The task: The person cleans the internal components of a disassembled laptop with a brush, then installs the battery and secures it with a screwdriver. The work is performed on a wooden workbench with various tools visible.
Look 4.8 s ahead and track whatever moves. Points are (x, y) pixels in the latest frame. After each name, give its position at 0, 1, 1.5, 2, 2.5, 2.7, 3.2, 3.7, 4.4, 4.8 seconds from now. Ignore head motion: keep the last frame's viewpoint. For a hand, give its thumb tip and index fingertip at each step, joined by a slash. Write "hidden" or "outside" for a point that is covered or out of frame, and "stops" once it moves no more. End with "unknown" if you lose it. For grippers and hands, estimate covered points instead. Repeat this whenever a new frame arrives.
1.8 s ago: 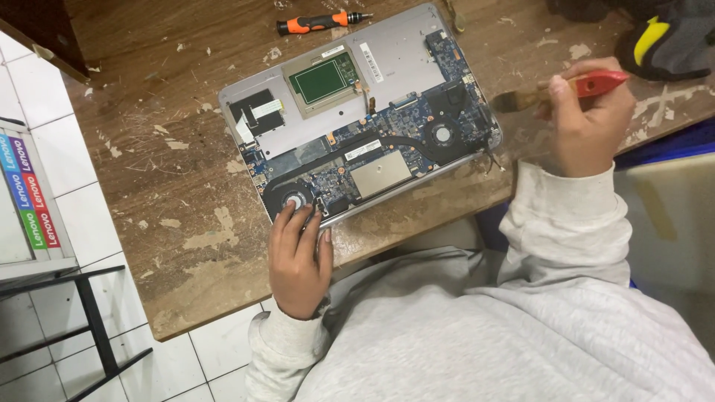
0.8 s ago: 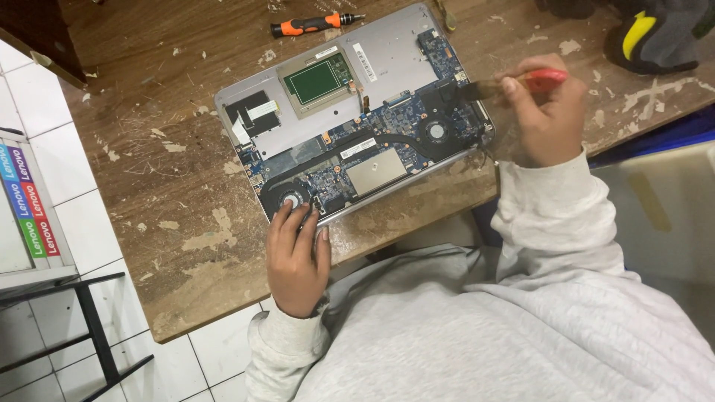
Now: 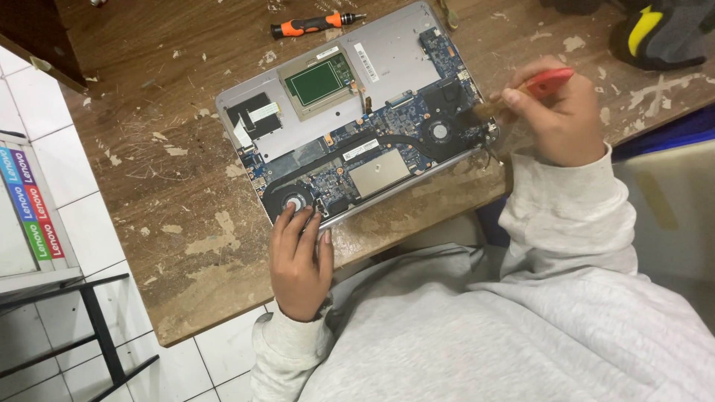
paintbrush with red-tipped wooden handle: (515, 98) (504, 114) (490, 127) (482, 118) (466, 144) (480, 123) (466, 136) (469, 112) (435, 144) (404, 173)
right hand: (504, 92)/(509, 89) (492, 104)/(495, 102) (467, 121)/(468, 118) (469, 112)/(472, 113) (447, 141)/(450, 143) (473, 114)/(476, 115) (460, 136)/(462, 129) (462, 108)/(462, 107) (425, 145)/(426, 145) (397, 175)/(397, 175)

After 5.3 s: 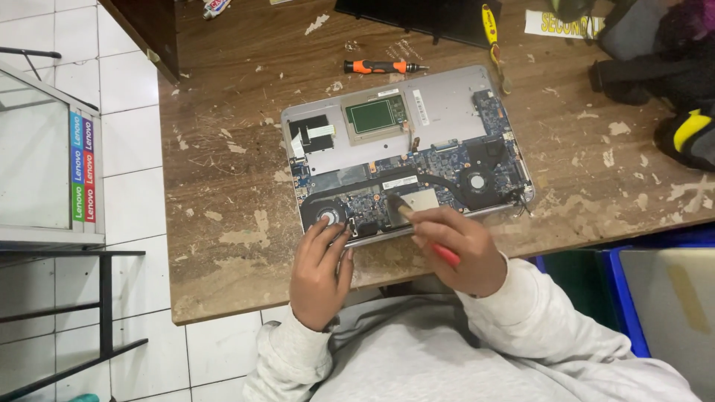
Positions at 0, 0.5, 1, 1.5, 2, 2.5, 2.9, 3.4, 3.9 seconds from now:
paintbrush with red-tipped wooden handle: (425, 231) (569, 94) (555, 96) (527, 126) (507, 118) stops
right hand: (414, 236)/(412, 234) (574, 105)/(572, 95) (556, 127)/(563, 111) (532, 167)/(530, 145) (455, 147)/(446, 142) (447, 148)/(446, 145) (443, 144)/(441, 140) (440, 156)/(441, 150) (443, 157)/(437, 148)

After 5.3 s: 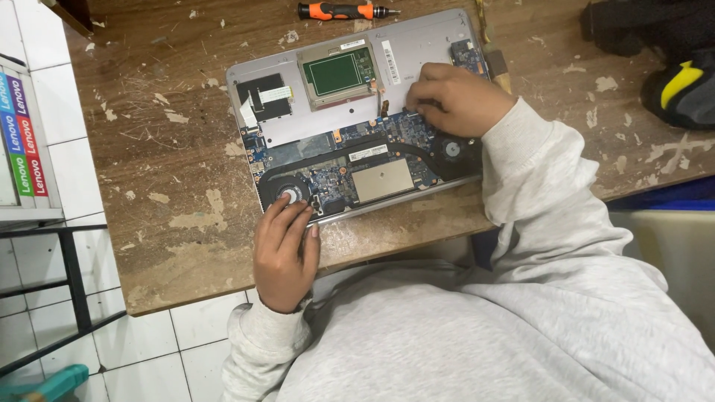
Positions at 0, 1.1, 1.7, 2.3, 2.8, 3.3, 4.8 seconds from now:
right hand: (421, 110)/(410, 108) (408, 112)/(418, 111) (417, 103)/(418, 103) (421, 105)/(420, 108) (418, 90)/(420, 94) (419, 91)/(409, 92) (435, 104)/(416, 101)

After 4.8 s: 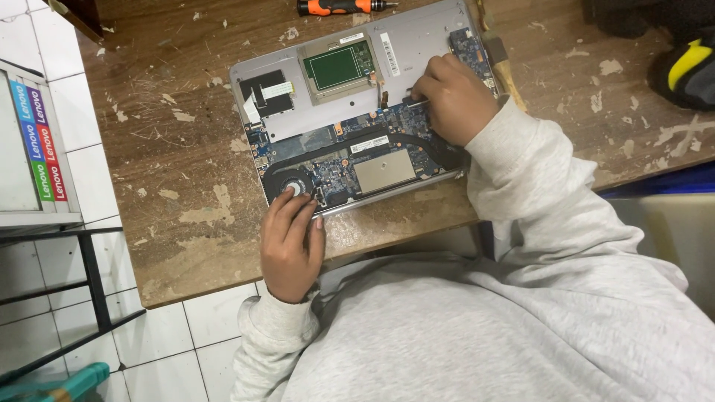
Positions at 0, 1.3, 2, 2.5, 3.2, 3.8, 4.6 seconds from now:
paintbrush with red-tipped wooden handle: (506, 78) (515, 76) (557, 89) (574, 81) (461, 56) (505, 50) (553, 33)
right hand: (436, 94)/(416, 91) (515, 99)/(520, 82) (549, 110)/(545, 92) (573, 93)/(597, 77) (476, 75)/(490, 53) (520, 54)/(516, 43) (561, 11)/(546, 14)

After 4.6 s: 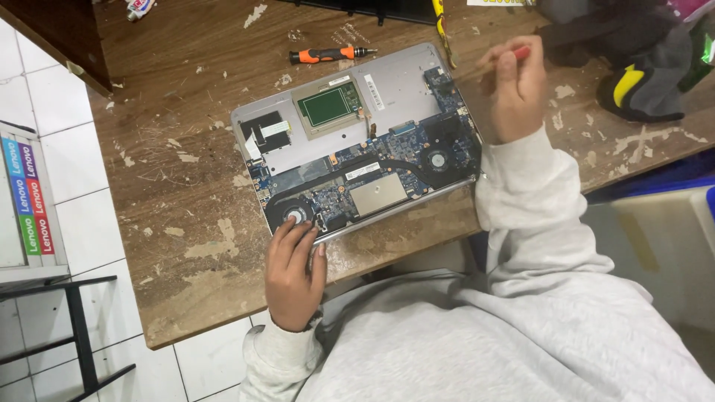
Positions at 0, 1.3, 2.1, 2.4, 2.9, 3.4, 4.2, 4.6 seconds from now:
paintbrush with red-tipped wooden handle: (503, 66) (518, 121) (526, 104) (512, 112) (492, 106) stops
left hand: (318, 245)/(317, 230) (318, 255)/(315, 240) (298, 242)/(274, 219) (299, 243)/(273, 219) (296, 240)/(268, 215) (296, 233)/(272, 216) (314, 272)/(310, 254) (341, 265)/(326, 231)
right hand: (508, 48)/(497, 52) (540, 136)/(555, 127) (531, 141)/(528, 119) (516, 136)/(507, 122) (470, 137)/(470, 128) (458, 128)/(465, 116) (353, 103)/(352, 68) (312, 87)/(333, 81)

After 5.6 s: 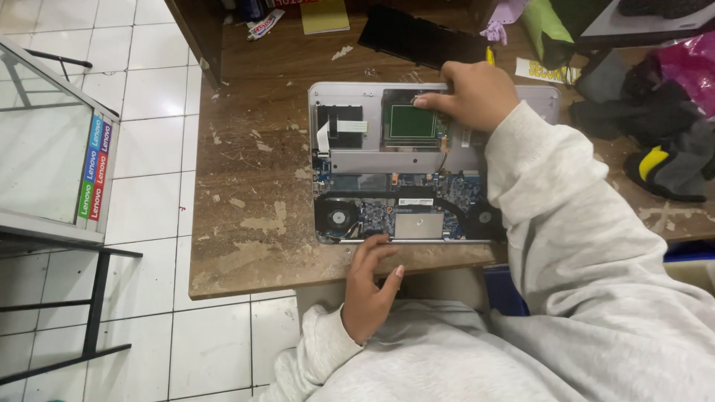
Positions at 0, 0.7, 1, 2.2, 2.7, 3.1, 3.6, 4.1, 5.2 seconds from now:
opened silver laptop with exposed motherboard: (427, 168) (458, 102) (500, 108) (439, 204) (446, 197) (448, 192) (448, 191) (442, 186) (442, 186)
left hand: (399, 267)/(398, 250) (429, 223)/(402, 194) (415, 220)/(405, 193) (317, 173)/(317, 164) (336, 197)/(321, 175) (388, 247)/(356, 205) (399, 276)/(365, 211) (394, 273)/(363, 212) (392, 266)/(360, 210)
right hand: (413, 101)/(455, 95) (567, 42)/(577, 84) (603, 81)/(563, 102) (492, 246)/(484, 224) (490, 241)/(483, 219) (492, 234)/(478, 217) (492, 250)/(466, 254) (490, 262)/(476, 273) (476, 185)/(468, 166)

